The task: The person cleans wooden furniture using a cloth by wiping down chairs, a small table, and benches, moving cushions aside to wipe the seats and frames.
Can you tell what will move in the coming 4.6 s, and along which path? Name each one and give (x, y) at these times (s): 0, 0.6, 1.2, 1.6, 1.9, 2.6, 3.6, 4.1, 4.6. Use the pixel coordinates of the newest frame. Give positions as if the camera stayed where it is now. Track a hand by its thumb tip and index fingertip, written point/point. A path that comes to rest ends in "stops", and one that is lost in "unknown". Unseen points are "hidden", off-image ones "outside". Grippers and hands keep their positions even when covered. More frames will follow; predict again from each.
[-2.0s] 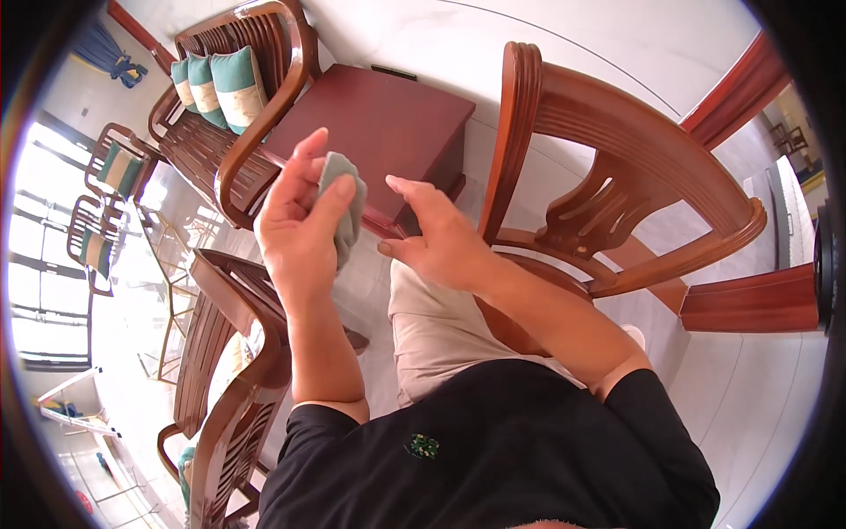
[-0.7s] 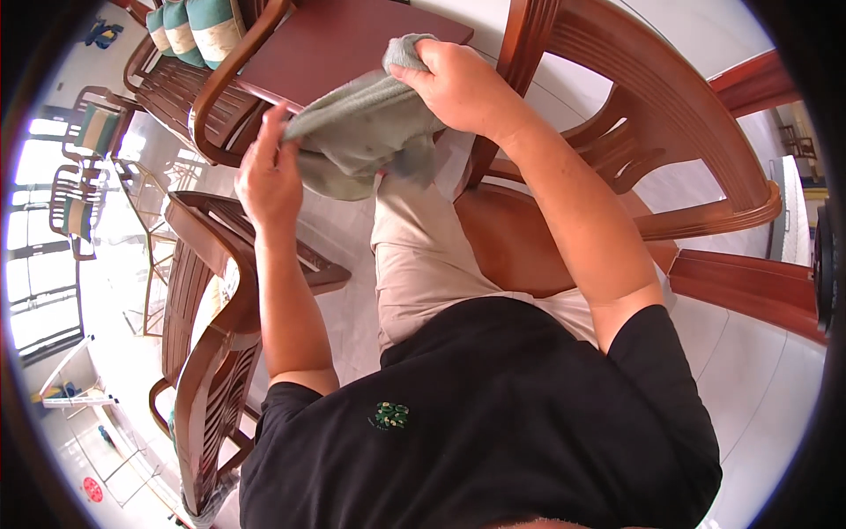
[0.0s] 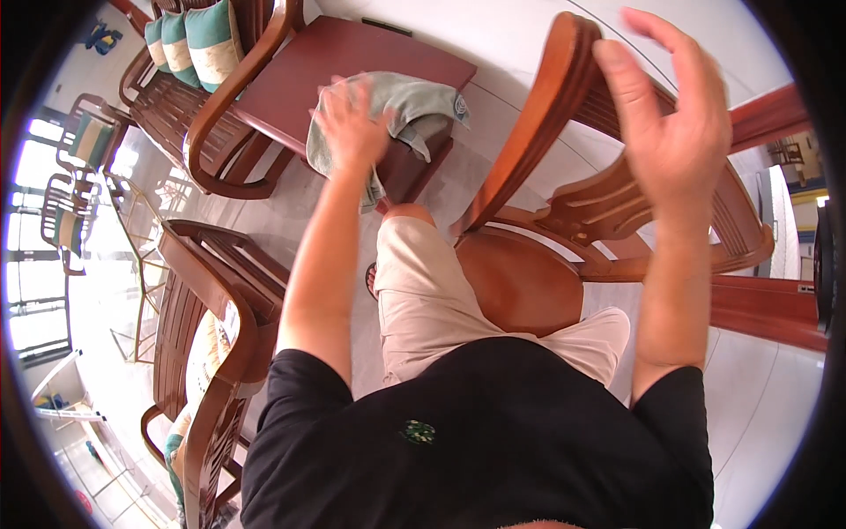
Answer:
gray-green cleaning cloth: (386, 119) (373, 139) (287, 100) (301, 108) (369, 152) (299, 108) (426, 84) (409, 83) (375, 144)
left hand: (392, 109)/(363, 78) (408, 130)/(366, 119) (279, 86)/(257, 84) (301, 97)/(279, 90) (407, 170)/(391, 140) (299, 88)/(276, 83) (470, 103)/(475, 77) (431, 114)/(454, 103) (382, 192)/(377, 162)
right hand: (616, 45)/(629, 16) (645, 52)/(638, 48) (711, 115)/(694, 91) (699, 105)/(686, 82) (653, 67)/(647, 67) (699, 180)/(706, 134) (661, 141)/(675, 109) unknown

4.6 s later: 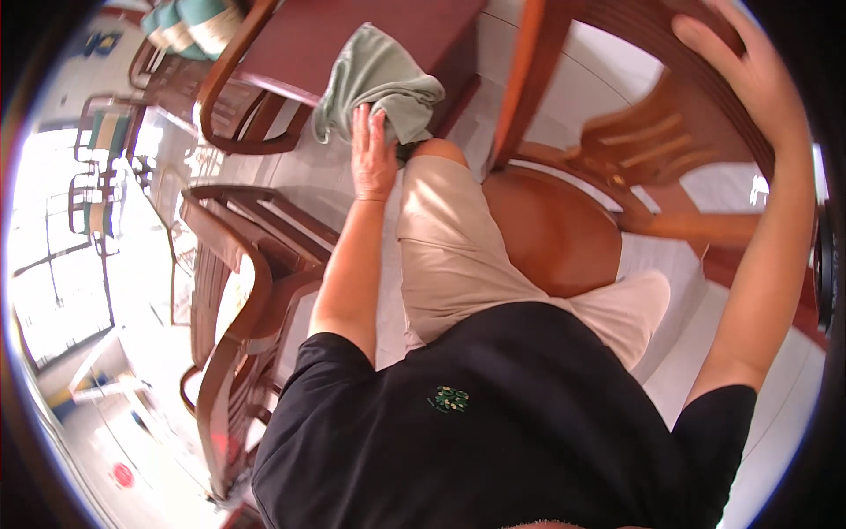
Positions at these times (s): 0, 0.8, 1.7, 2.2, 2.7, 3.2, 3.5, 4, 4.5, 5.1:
gray-green cleaning cloth: (379, 90) (310, 90) (418, 159) (350, 131) (377, 156) (411, 161) (435, 131) (425, 125) (459, 180) (520, 160)
left hand: (394, 139)/(383, 108) (261, 86)/(259, 80) (426, 160)/(424, 146) (339, 106)/(336, 101) (403, 161)/(403, 164) (407, 162)/(418, 158) (398, 142)/(410, 132) (421, 137)/(424, 137) (441, 157)/(431, 154) (537, 105)/(505, 77)
right hand: (682, 35)/(703, 16) (789, 130)/(788, 109) unknown

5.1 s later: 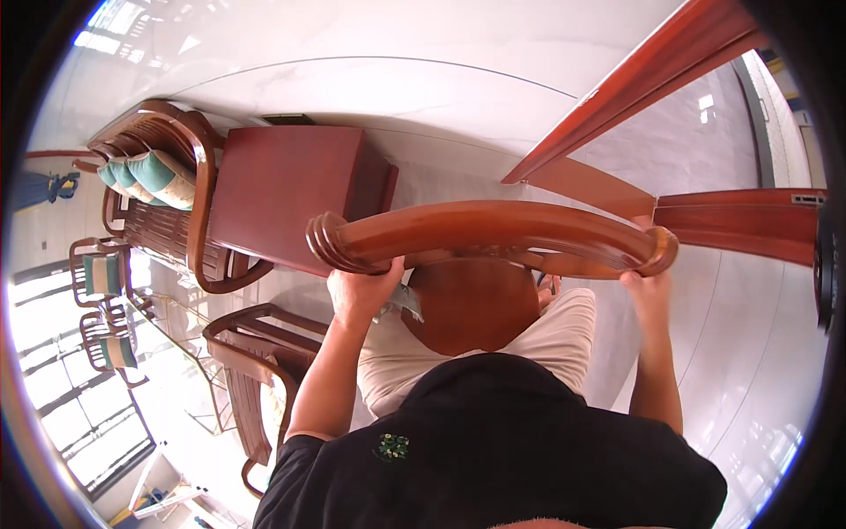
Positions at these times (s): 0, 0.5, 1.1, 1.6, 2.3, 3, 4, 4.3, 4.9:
gray-green cleaning cloth: (400, 299) (370, 216) (356, 175) (483, 380) (337, 520) outside outside (287, 482) (277, 522)
wooden dining chair with carved back: (482, 258) (462, 191) (436, 164) (249, 258) stops
left hand: (402, 257)/(378, 242) (374, 163)/(360, 155) (351, 128)/(331, 122) (472, 400)/(439, 358) outside outside outside (287, 510)/(289, 528) outside
right hand: (611, 271)/(640, 229) (567, 182)/(576, 172) (529, 137)/(547, 146) (443, 339)/(425, 337) (321, 490)/(318, 466) outside (261, 492)/(251, 491) (280, 453)/(263, 444) (262, 500)/(269, 500)

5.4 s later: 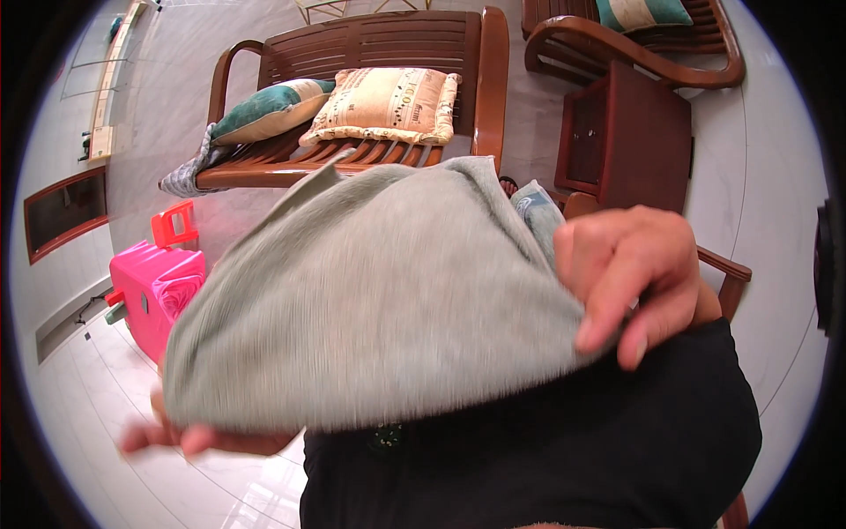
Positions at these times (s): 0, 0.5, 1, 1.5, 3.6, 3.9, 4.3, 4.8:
gray-green cleaning cloth: (383, 298) (401, 205) (409, 178) (313, 168) (306, 176) (406, 173) (253, 178) (444, 181)
left hand: (234, 414)/(189, 393) (252, 127)/(226, 114) (427, 170)/(422, 155) (311, 158)/(311, 139) (211, 152)/(220, 152) (214, 150)/(223, 151) (213, 156)/(224, 154) (219, 147)/(222, 149)
right hand: (624, 368)/(588, 339) (520, 163)/(507, 162) (438, 199)/(428, 174) (334, 191)/(328, 174) (295, 194)/(306, 170) (400, 188)/(425, 160) (224, 184)/(248, 179) (457, 172)/(476, 172)

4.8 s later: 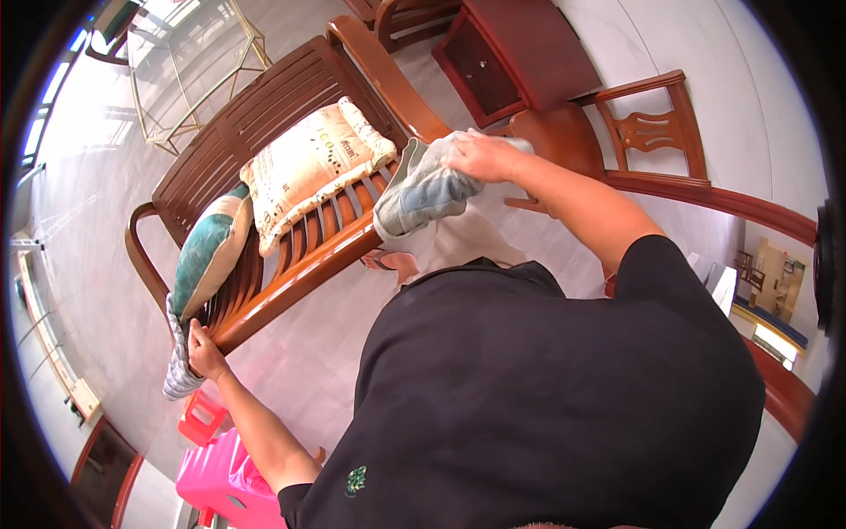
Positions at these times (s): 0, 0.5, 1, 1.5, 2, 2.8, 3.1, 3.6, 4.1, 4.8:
gray-green cleaning cloth: (430, 185) (405, 150) (364, 65) (349, 64) (417, 128) (409, 185) (423, 177) (429, 184) (393, 187) (330, 219)
beige music-print cushion: (313, 168) (313, 168) (313, 168) (313, 168) (313, 168) (313, 168) (313, 171) (313, 174) (262, 132) (343, 483)
left hand: (194, 317)/(197, 317) (306, 255)/(310, 255) (316, 269)/(315, 266) (310, 268)/(309, 269) (311, 262)/(313, 254) (314, 188)/(289, 208) (329, 173)/(312, 219) (332, 184)/(326, 195) (199, 169)/(180, 170) outside
right hand: (440, 168)/(447, 159) (395, 144)/(418, 103) (335, 49)/(356, 20) (340, 29)/(334, 42) (428, 130)/(425, 115) (396, 201)/(381, 213) (425, 187)/(417, 206) (451, 197)/(427, 213) (438, 200)/(416, 230) (353, 231)/(337, 256)

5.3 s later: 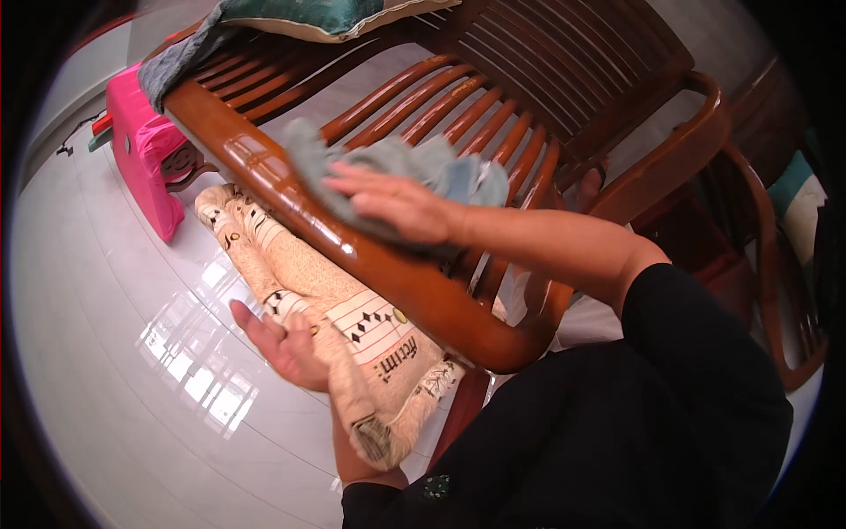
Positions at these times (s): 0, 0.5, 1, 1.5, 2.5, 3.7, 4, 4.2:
gray-green cleaning cloth: (390, 179) (479, 85) (415, 133) (431, 222) (473, 28) outside outside (635, 42)
beige music-print cushion: (337, 324) (351, 233) (355, 242) (360, 254) (357, 211) (356, 176) (359, 178) (353, 175)
left hand: (294, 326)/(235, 310) (327, 288)/(291, 264) (307, 306)/(280, 286) (308, 287)/(286, 266) (317, 329)/(305, 320) (321, 311)/(314, 300) stops
right hand: (355, 199)/(326, 181) (469, 44)/(468, 36) (392, 155)/(366, 131) (426, 243)/(405, 217) (468, 51)/(454, 46) outside (583, 15)/outside (600, 33)/(622, 20)

